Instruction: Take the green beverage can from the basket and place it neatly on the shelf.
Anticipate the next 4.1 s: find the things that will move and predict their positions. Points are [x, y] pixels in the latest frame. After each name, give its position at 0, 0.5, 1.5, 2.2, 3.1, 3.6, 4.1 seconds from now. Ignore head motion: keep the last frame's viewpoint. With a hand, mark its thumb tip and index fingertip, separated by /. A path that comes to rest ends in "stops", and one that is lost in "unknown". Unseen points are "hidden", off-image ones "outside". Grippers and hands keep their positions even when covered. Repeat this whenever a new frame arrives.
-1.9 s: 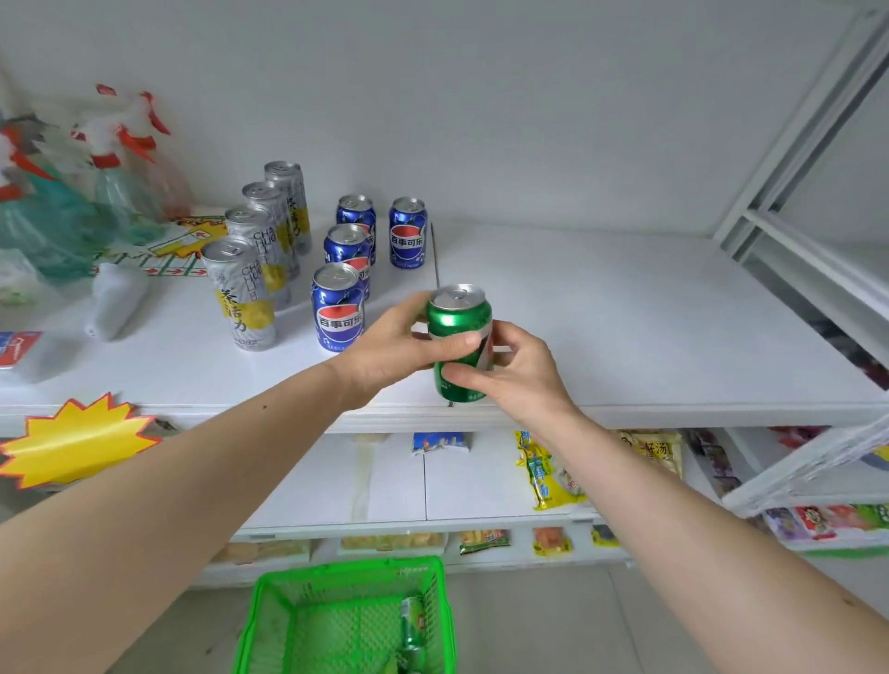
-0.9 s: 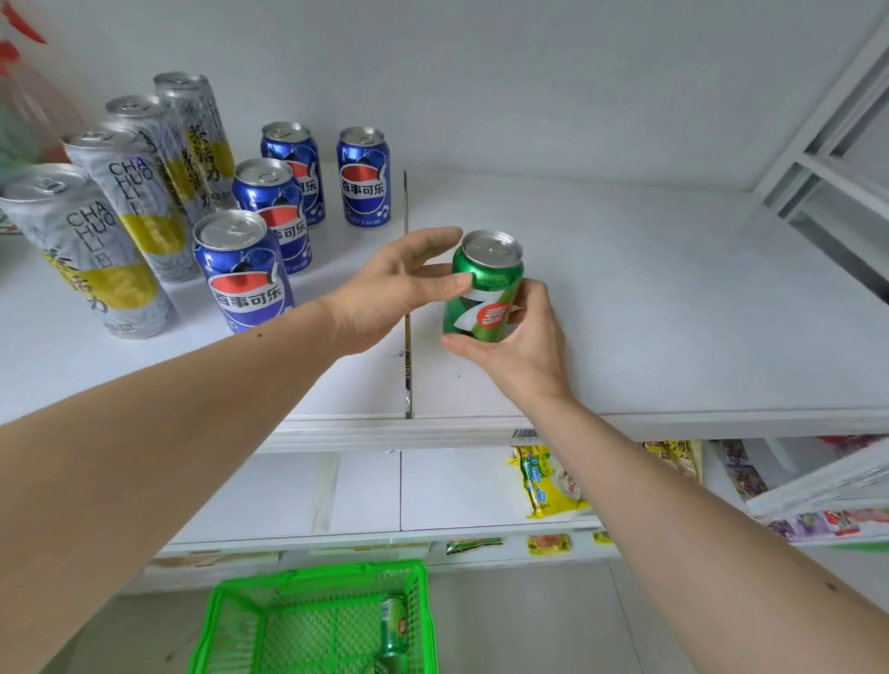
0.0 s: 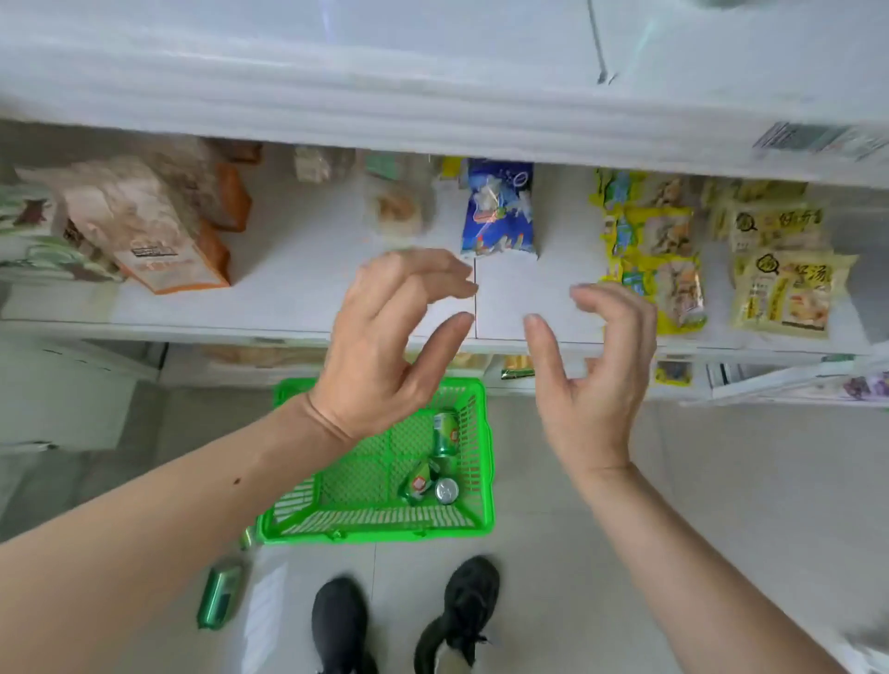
green 7up can: [446, 488] [446, 488] [439, 461] [617, 192] hidden outside outside
left hand: [461, 308]/[463, 286] [405, 456]/[403, 443] [402, 476]/[400, 456] [497, 363]/[506, 217] outside outside outside
right hand: [543, 316]/[576, 302] [442, 478]/[454, 456] [431, 473]/[447, 453] [675, 86]/[710, 151] unknown

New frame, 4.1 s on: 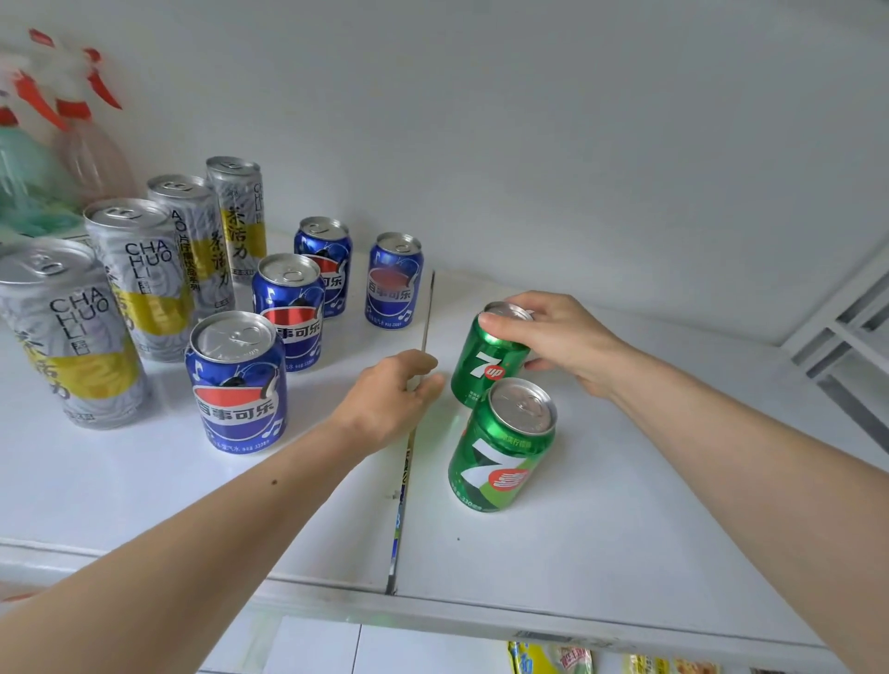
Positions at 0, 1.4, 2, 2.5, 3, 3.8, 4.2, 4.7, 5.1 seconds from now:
green 7up can: outside outside outside outside outside outside outside [629, 340] [594, 224]
left hand: [443, 373]/[436, 357] outside outside outside outside outside outside/[416, 631] [446, 316]/[436, 334] [455, 277]/[447, 287]
right hand: [476, 321]/[485, 318] [365, 645]/[380, 609] outside outside outside outside outside [547, 380]/[620, 301] [551, 224]/[613, 194]

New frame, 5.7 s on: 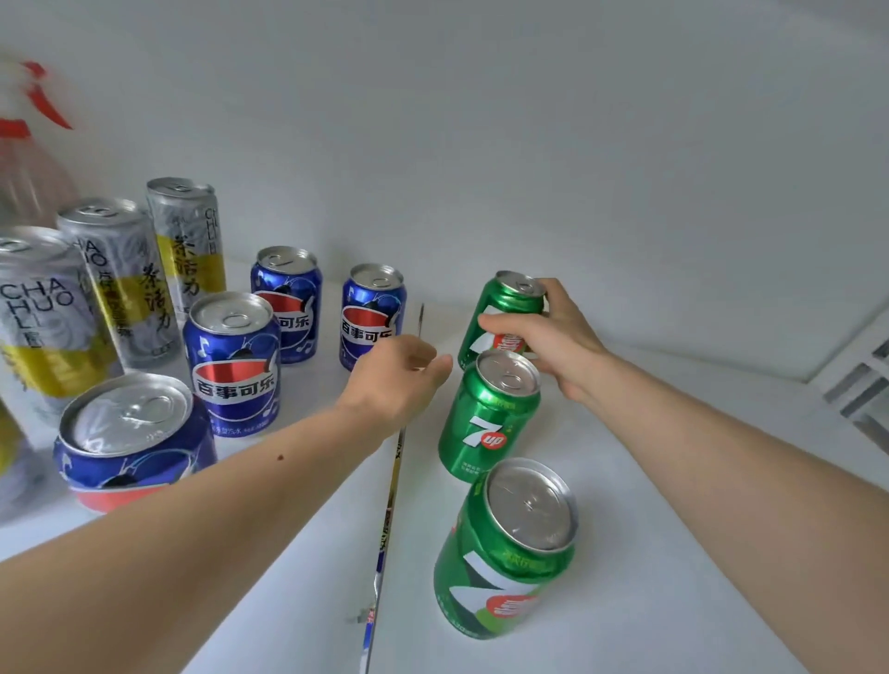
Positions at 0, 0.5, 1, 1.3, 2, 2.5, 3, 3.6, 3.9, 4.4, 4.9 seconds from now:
green 7up can: [500, 321] [486, 339] [485, 336] [485, 336] [482, 326] stops
left hand: [451, 353]/[436, 348] [450, 383]/[432, 353] [451, 379]/[435, 353] [454, 380]/[437, 354] [424, 430]/[417, 399] outside outside outside outside outside outside
right hand: [479, 321]/[508, 293] [470, 327]/[495, 312] [486, 303]/[483, 305] [485, 299]/[484, 300] [574, 323]/[568, 327] outside outside outside outside outside outside

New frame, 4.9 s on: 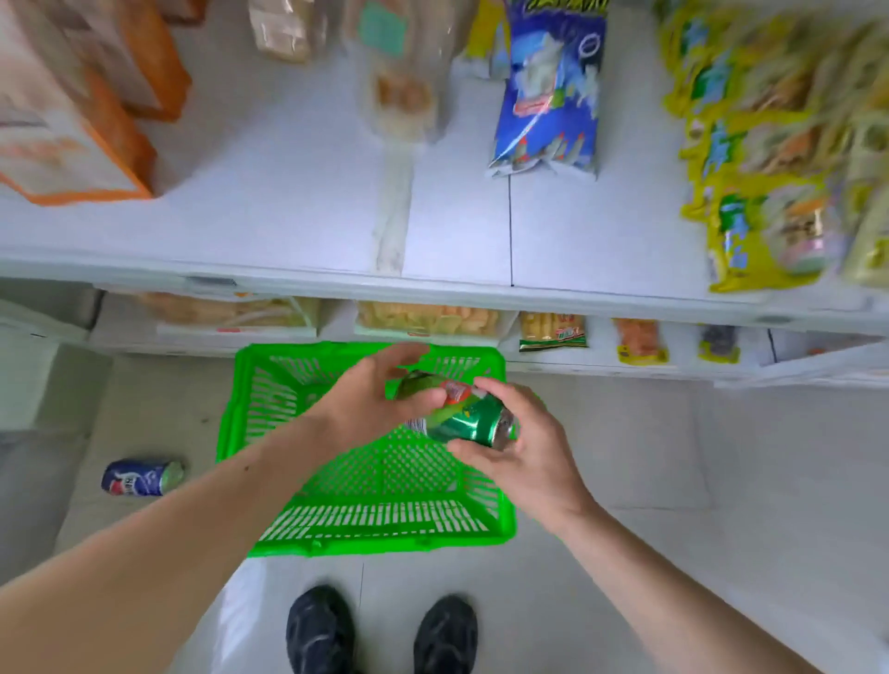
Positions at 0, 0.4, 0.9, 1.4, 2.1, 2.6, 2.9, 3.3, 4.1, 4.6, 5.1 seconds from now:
green 7up can: [463, 414] [864, 226] hidden hidden hidden outside outside outside outside outside outside
left hand: [437, 395]/[431, 352] [873, 363]/[866, 201] unknown
right hand: [445, 449]/[465, 385] outside unknown

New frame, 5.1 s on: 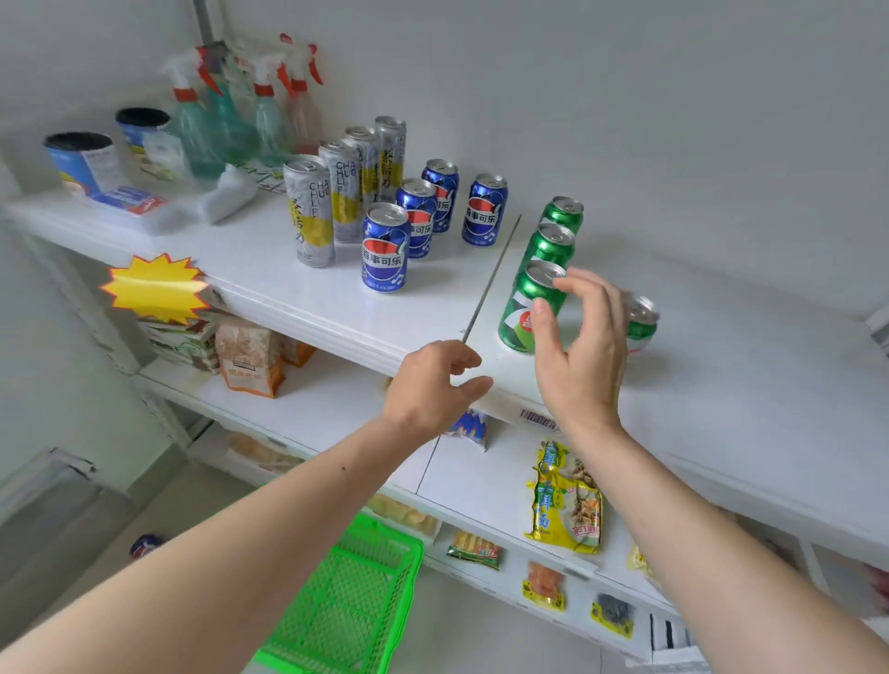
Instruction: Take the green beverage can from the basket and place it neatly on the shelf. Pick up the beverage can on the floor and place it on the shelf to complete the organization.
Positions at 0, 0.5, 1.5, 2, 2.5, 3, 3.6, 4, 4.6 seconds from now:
blue Pepsi can: [146, 546] [146, 546] [146, 546] [146, 546] [146, 546] [149, 552] [93, 498] [38, 439] [10, 385]
left hand: [487, 377]/[479, 362] [223, 447]/[227, 430] outside [56, 543]/[56, 539] [124, 545]/[124, 551] [127, 541]/[130, 554] [72, 471]/[81, 475] [10, 407]/[42, 416] outside/[29, 342]
right hand: [545, 301]/[556, 286] [280, 405]/[289, 391] [95, 492]/[101, 482] [116, 527]/[133, 512] [144, 562]/[171, 536] [140, 562]/[157, 551] [90, 507]/[99, 493] [33, 450]/[53, 425] outside/[48, 343]

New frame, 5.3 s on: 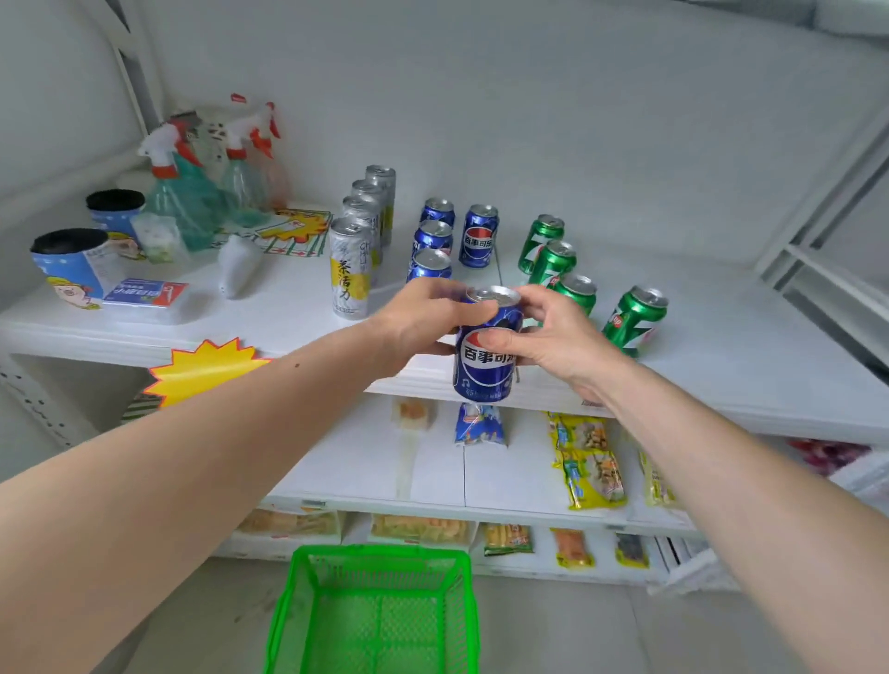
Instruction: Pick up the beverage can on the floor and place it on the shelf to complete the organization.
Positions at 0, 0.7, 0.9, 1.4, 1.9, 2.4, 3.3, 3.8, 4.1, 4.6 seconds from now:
blue Pepsi can: [488, 345] [491, 258] [488, 262] [479, 256] [481, 257] [475, 259] hidden hidden hidden hidden
left hand: [495, 307]/[488, 301] [503, 183]/[491, 225] [500, 199]/[483, 230] [491, 196]/[471, 221] [475, 190]/[451, 215] [438, 194]/[422, 223] [31, 505]/[49, 497] outside outside outside
right hand: [478, 339]/[487, 301] [486, 256]/[493, 226] [485, 264]/[489, 235] [474, 257]/[476, 231] [472, 259]/[485, 234] [475, 227]/[487, 202] [91, 494]/[97, 483] [105, 668]/[113, 649] outside outside

